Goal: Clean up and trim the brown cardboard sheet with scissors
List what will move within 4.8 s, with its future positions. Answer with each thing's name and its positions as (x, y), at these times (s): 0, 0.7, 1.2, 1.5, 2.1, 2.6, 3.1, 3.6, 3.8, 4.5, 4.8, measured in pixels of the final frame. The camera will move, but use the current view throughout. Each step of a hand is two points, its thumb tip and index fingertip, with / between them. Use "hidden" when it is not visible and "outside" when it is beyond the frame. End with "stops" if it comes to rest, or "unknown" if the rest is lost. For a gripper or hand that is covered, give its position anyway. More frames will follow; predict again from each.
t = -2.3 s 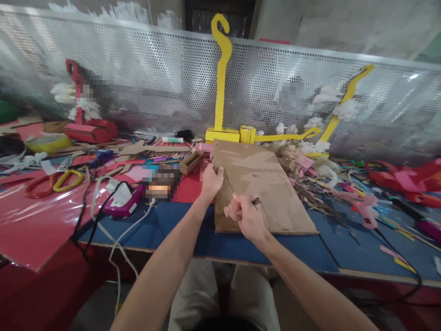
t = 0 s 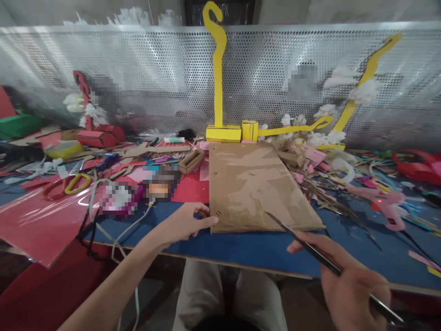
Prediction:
brown cardboard sheet: (255, 187) (260, 199) (257, 201) stops
slim metal craft knife: (324, 260) hidden hidden hidden (252, 299) (250, 303) (248, 286) (251, 310) (254, 315) (253, 312) (248, 289)
left hand: (219, 218)/(212, 220) (235, 246)/(226, 241) (233, 252)/(224, 246) (232, 249)/(224, 246) (230, 248)/(224, 245) (228, 246)/(224, 245) (226, 245)/(225, 243) (227, 245)/(225, 243) stops

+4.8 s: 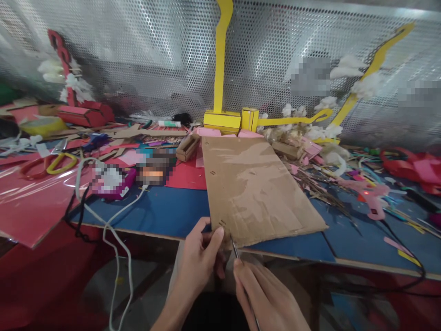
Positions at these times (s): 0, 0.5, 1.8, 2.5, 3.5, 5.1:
slim metal craft knife: (241, 268) (239, 264) hidden (250, 280) (249, 283) (253, 281)

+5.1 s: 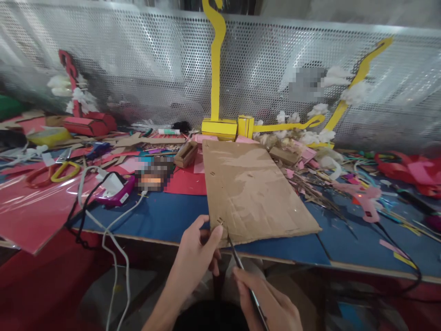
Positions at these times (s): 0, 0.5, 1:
slim metal craft knife: (246, 283) (278, 252) (255, 229)
left hand: (223, 225)/(220, 226) (223, 241)/(213, 208) (218, 234)/(224, 236)
right hand: (246, 287)/(234, 275) (259, 260)/(250, 241) (244, 238)/(234, 232)

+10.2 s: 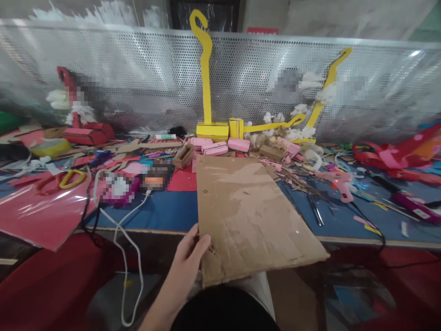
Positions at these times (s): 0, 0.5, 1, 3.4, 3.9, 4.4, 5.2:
brown cardboard sheet: (248, 213) (232, 200) (228, 203) (218, 185) (217, 196) (216, 211) (219, 206)
slim metal craft knife: (316, 212) hidden hidden (318, 159) (271, 160) (297, 156) (275, 172)
left hand: (211, 236)/(213, 224) (188, 225)/(185, 208) (185, 230)/(184, 224) (170, 178)/(168, 175) unknown

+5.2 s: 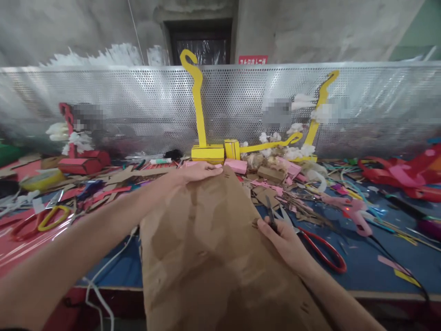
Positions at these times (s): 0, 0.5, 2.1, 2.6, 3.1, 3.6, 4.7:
brown cardboard sheet: (210, 253) (219, 257) (217, 262) (218, 258) stops
slim metal craft knife: (272, 217) (283, 223) hidden (247, 192) (254, 196) (238, 183) (239, 185)
left hand: (227, 174)/(220, 180) (244, 187)/(235, 192) (237, 192)/(232, 191) (241, 185)/(234, 185) (244, 186)/(235, 186) (238, 187)/(234, 189) (240, 190)/(235, 190)
right hand: (260, 221)/(270, 236) (279, 221)/(281, 221) unknown

